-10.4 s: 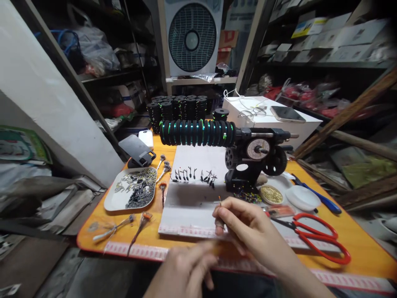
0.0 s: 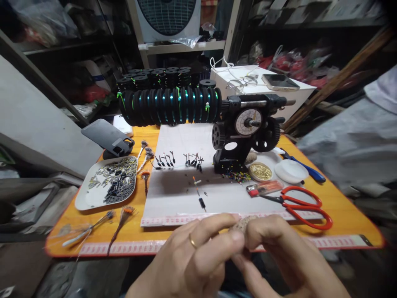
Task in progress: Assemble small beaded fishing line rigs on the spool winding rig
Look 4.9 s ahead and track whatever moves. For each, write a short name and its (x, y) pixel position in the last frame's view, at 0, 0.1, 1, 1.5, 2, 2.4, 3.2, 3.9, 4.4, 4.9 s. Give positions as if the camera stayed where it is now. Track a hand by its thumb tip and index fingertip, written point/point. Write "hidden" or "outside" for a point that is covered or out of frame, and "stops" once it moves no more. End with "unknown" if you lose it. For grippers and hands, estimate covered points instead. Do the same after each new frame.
beaded fishing line rig with black sinker: (202, 201) (196, 208) (191, 205) (175, 209) (176, 203) (184, 201) (185, 198) (182, 200) (186, 204) (186, 203)
left hand: (216, 250)/(236, 239) (226, 246)/(236, 225) (192, 238)/(209, 247) (181, 242)/(198, 254) (188, 225)/(199, 228) (199, 225)/(208, 228) (196, 226)/(201, 238) (190, 225)/(195, 232) (199, 235)/(191, 234) (196, 234)/(196, 237)
right hand: (244, 247)/(250, 257) (246, 244)/(252, 253) (228, 240)/(229, 239) (226, 250)/(207, 244) (225, 239)/(211, 239) (221, 238)/(219, 246) (217, 241)/(203, 243) (205, 229)/(197, 231) (215, 231)/(205, 236) (212, 230)/(201, 230)

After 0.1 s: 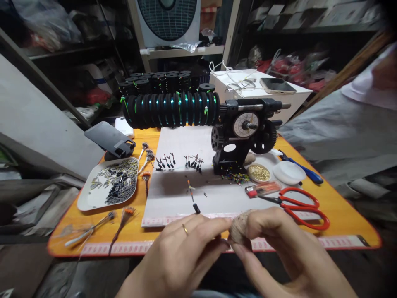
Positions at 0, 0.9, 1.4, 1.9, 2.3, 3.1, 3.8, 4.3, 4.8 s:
beaded fishing line rig with black sinker: (196, 207) (191, 205) (175, 208) (177, 202) (184, 201) (185, 198) (182, 199) (186, 203) (185, 203)
left hand: (224, 244)/(234, 223) (192, 236)/(208, 245) (181, 240)/(197, 251) (188, 224)/(198, 227) (198, 224)/(207, 227) (196, 225)/(201, 236) (190, 223)/(195, 230) (198, 233)/(191, 232) (196, 232)/(195, 235)
right hand: (244, 242)/(249, 249) (226, 238)/(227, 236) (224, 248)/(206, 242) (224, 237)/(210, 237) (220, 237)/(218, 244) (215, 239)/(202, 241) (205, 227)/(196, 229) (214, 229)/(204, 233) (211, 229)/(201, 228)

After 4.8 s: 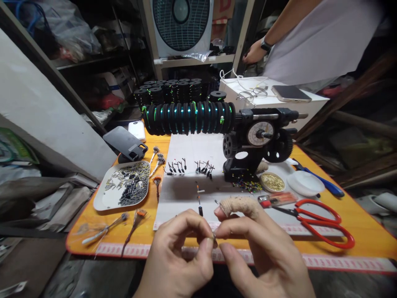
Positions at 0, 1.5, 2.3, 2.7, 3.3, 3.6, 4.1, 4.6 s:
beaded fishing line rig with black sinker: (200, 209) (193, 207) (200, 206) (201, 202) (216, 197) (213, 198) (219, 198) (224, 201)
left hand: (210, 240)/(212, 243) (210, 245)/(218, 253) (218, 244)/(217, 248) (213, 249)/(225, 244) (204, 224)/(211, 229) stops
right hand: (226, 238)/(218, 236) (221, 240)/(218, 250) (234, 244)/(223, 246) (234, 240)/(235, 250) (232, 226)/(227, 229) (231, 230)/(226, 227) (238, 231)/(235, 229) (242, 231)/(240, 231)

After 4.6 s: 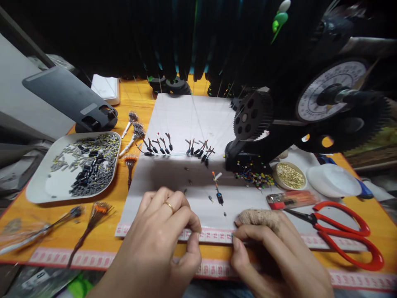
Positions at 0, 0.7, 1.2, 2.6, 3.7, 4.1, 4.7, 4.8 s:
red-handled scissors: (335, 231) (335, 231) (335, 231) (335, 231) hidden hidden (365, 269) (362, 264)
beaded fishing line rig with black sinker: (220, 197) (220, 197) (210, 192) (225, 242) (216, 246) (217, 244) (208, 238) (211, 244)
left hand: (187, 228)/(196, 237) (185, 231)/(194, 237) (187, 261)/(202, 284) outside outside outside (226, 287)/outside outside
right hand: (239, 239)/(238, 243) (236, 239)/(235, 242) (250, 257)/(249, 268) unknown

